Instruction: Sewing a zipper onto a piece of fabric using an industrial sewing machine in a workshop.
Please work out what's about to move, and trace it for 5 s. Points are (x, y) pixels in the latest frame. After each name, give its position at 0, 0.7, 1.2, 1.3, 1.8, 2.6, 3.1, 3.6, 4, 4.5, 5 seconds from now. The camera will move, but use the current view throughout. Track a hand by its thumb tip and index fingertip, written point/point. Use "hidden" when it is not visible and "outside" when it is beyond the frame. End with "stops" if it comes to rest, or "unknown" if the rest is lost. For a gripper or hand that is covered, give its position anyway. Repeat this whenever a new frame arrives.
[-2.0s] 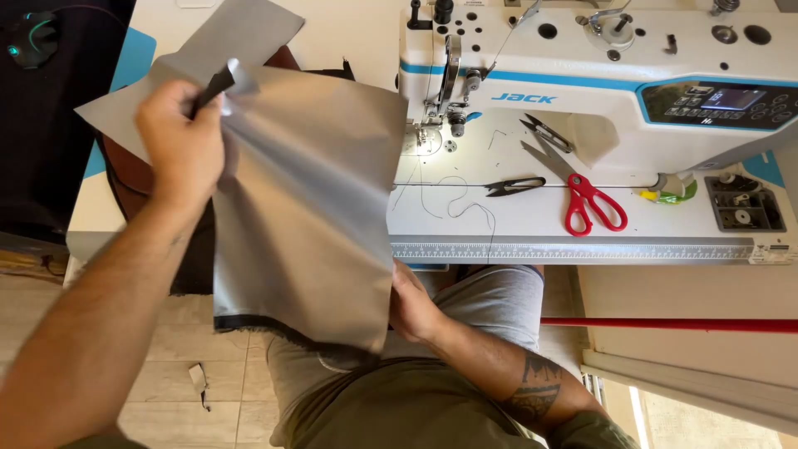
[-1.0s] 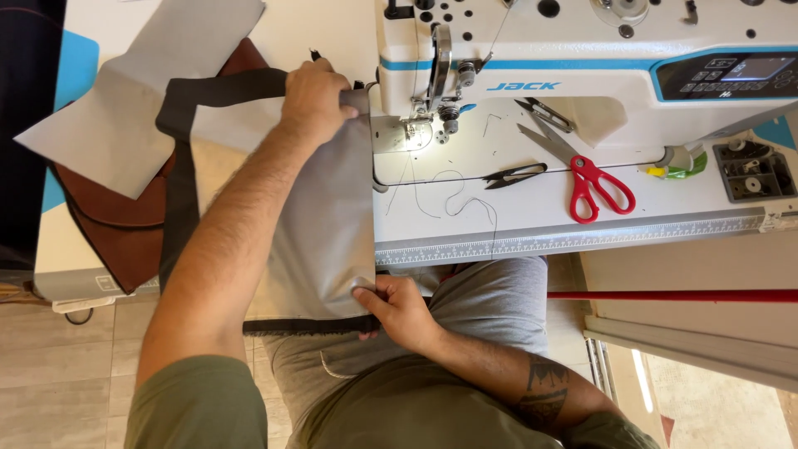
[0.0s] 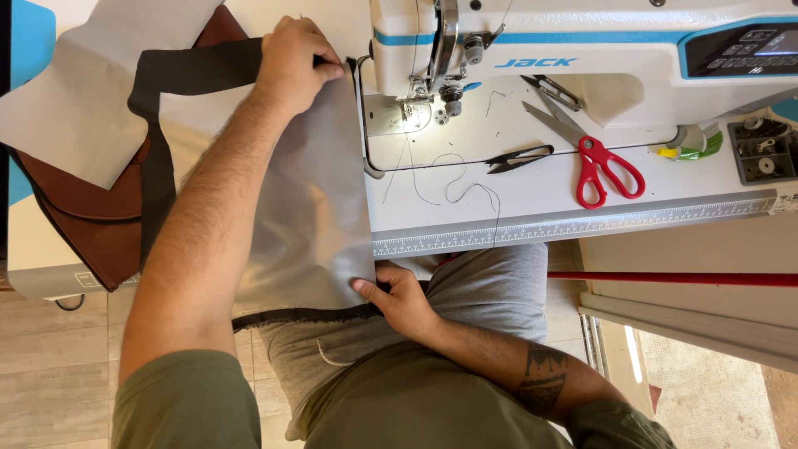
silver fabric panel with black selvedge: (297, 200) (183, 189) (174, 141) (194, 131) (180, 87) (168, 102) stops
black and silver fabric piece with zipper: (160, 150) (282, 148) (279, 277) (277, 287) (297, 249) (290, 361) (310, 406) (338, 349) (331, 357) (285, 369) (258, 404)
left hand: (344, 70)/(341, 67) (61, 37)/(47, 48) (95, 19)/(85, 14) (196, 4)/outside (249, 92)/(224, 86) (316, 383)/(320, 348) outside outside/(338, 433) (286, 409)/(314, 407) outside outside
right hand: (355, 282)/(368, 300) (356, 273)/(370, 300) (362, 393)/(387, 391) (357, 401)/(375, 396) (368, 359)/(382, 363) outside/(426, 423) outside/(409, 432) (390, 426)/(376, 411) (399, 441)/(402, 409) (368, 404)/(375, 382) outside/(361, 438)

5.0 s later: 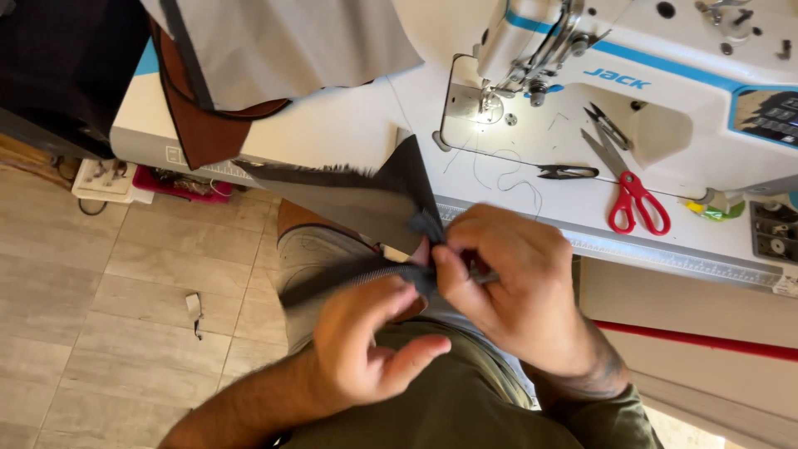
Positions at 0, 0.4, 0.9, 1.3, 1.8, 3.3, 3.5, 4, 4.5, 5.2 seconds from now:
black and silver fabric piece with zipper: (374, 218) (392, 204) (400, 184) (382, 187) (397, 209) (391, 169) (392, 164) (391, 181) (405, 187) (416, 179)
left hand: (441, 345)/(409, 303) (410, 231)/(372, 190) (418, 221)/(392, 202) (428, 215)/(411, 207) (441, 206)/(407, 131) (459, 116)/(457, 106) (459, 115)/(458, 105) (464, 113)/(459, 102) (463, 115)/(460, 91) (474, 92)/(473, 72)
right hand: (439, 250)/(453, 260) (420, 217)/(433, 218) (451, 208)/(447, 206) (436, 216)/(438, 208) (442, 217)/(436, 215) (469, 151)/(463, 128) (470, 142)/(466, 122) (506, 130)/(520, 133) (476, 149)/(472, 129) (486, 148)/(484, 117)

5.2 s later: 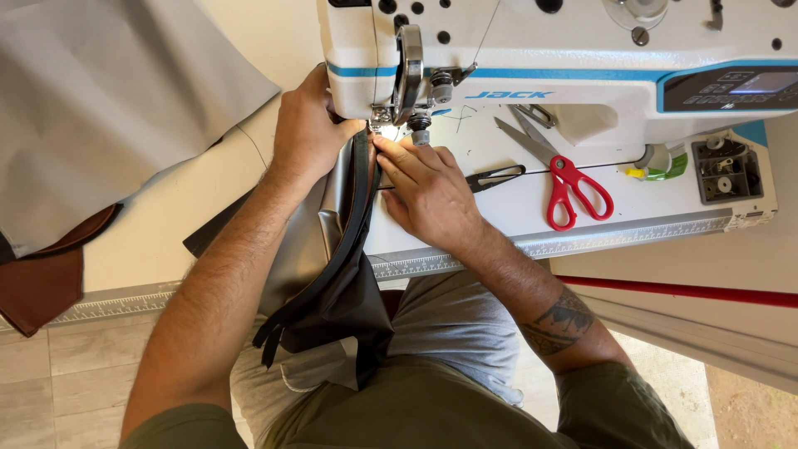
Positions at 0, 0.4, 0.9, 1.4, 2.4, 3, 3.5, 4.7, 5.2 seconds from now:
black and silver fabric piece with zipper: (318, 256) (319, 253) (319, 259) (285, 273) (306, 264) (295, 281) (289, 262) (298, 237) (292, 228)
left hand: (357, 119)/(347, 94) (361, 118)/(347, 87) (306, 181)/(294, 154) (295, 330)/(281, 312) (310, 327)/(285, 314) (187, 322)/(183, 331) (183, 331)/(148, 314) (364, 171)/(366, 150) (364, 171)/(373, 138)
right hand: (390, 190)/(376, 157) (388, 190)/(374, 154) (384, 239)/(380, 240) (311, 366)/(308, 356) (391, 360)/(391, 375) (414, 338)/(417, 361) (394, 343)/(409, 365) (395, 183)/(382, 170) (393, 178)/(384, 167)

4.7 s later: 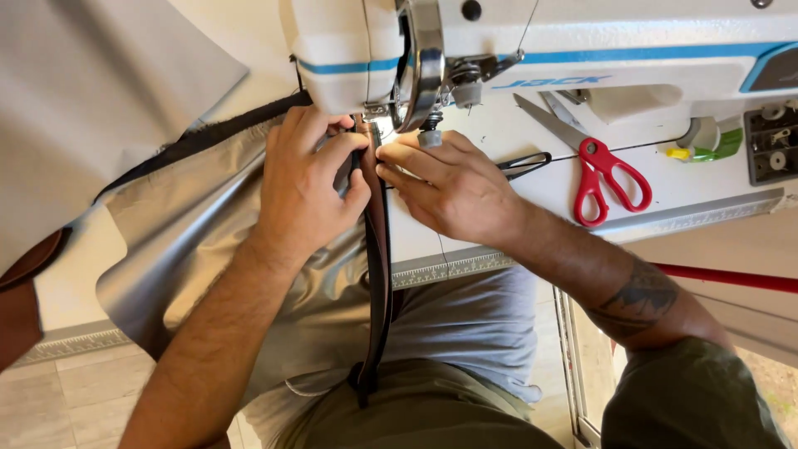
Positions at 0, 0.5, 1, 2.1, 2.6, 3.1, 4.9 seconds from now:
black and silver fabric piece with zipper: (281, 262) (274, 250) (265, 253) (265, 252) (257, 254) (261, 246) (259, 272)
left hand: (357, 172)/(357, 149) (356, 173)/(365, 132) (353, 172)/(366, 130) (355, 172)/(368, 130) (355, 175)/(365, 129) (360, 173)/(365, 124) (358, 172)/(366, 131)
right hand: (396, 187)/(379, 173) (392, 180)/(380, 169) (398, 177)/(379, 167) (392, 180)/(384, 172) (724, 187)/(728, 159) (680, 123)/(692, 116) (496, 172)/(483, 152)

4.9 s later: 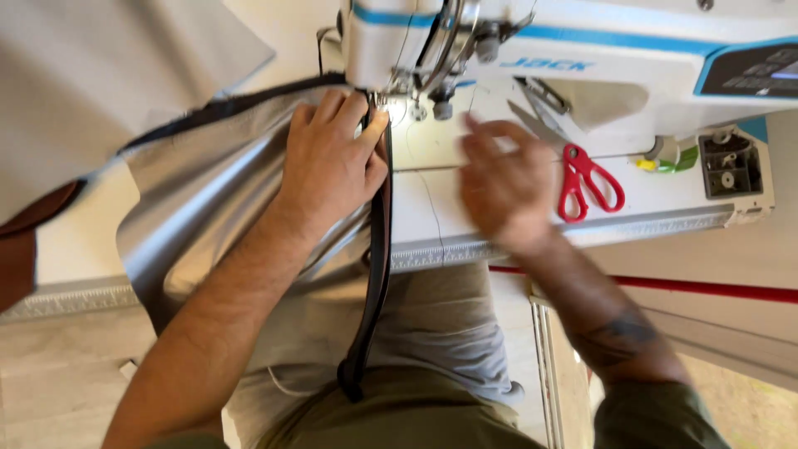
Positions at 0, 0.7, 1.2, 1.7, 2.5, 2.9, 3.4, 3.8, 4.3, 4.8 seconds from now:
black and silver fabric piece with zipper: (268, 237) (274, 191) (272, 191) (268, 194) (267, 189) (263, 188) (259, 189) (257, 191) (266, 190) (272, 204)
left hand: (368, 151)/(379, 113) (371, 145)/(383, 104) (373, 146)/(383, 106) (376, 143)/(384, 103) (367, 173)/(379, 140) (360, 167)/(380, 144) (363, 173)/(378, 142) (363, 167)/(377, 131) (355, 239)/(359, 185) (382, 272)/(391, 235)
right hand: (492, 156)/(480, 142) (422, 143)/(430, 108) (428, 142)/(432, 116) (418, 148)/(415, 136) (408, 156)/(398, 149) (401, 162)/(390, 144) (402, 159)/(388, 140) (405, 160)/(387, 134) (398, 285)/(401, 288) (383, 278)/(380, 283)

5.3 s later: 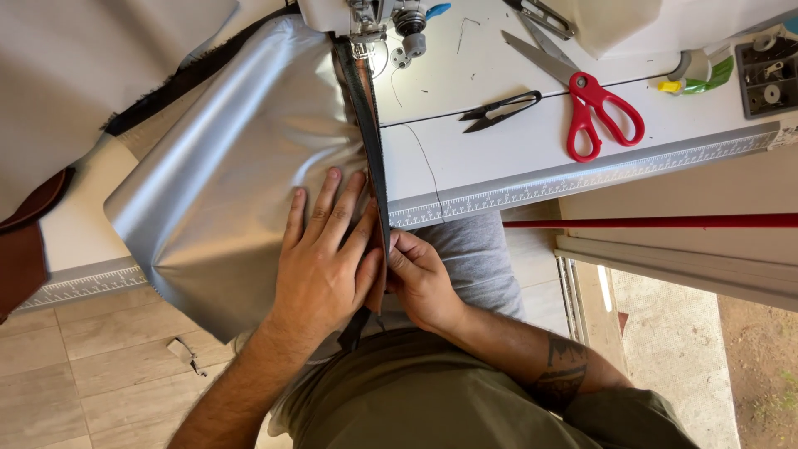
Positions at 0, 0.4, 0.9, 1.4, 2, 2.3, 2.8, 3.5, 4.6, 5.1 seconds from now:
black and silver fabric piece with zipper: (249, 175) (246, 178) (251, 168) (243, 162) (244, 151) (246, 152) (237, 156) (233, 152) (230, 145) (233, 140)
left hand: (383, 246)/(377, 198) (367, 231)/(356, 184) (368, 162)/(371, 158) (368, 156)/(377, 154) (369, 157)/(373, 156) (368, 157)/(373, 156) (361, 147)/(360, 101) (367, 139)/(351, 95) (367, 143)/(350, 89) (375, 163)/(357, 112)
right hand: (382, 245)/(379, 261) (388, 248)/(387, 263) (390, 248)/(403, 263) (390, 142)/(386, 120) (384, 117)/(379, 117) (387, 116)/(365, 102) (387, 122)/(357, 99) (383, 125)/(359, 100) (380, 114)/(371, 113) (388, 112)/(374, 115)

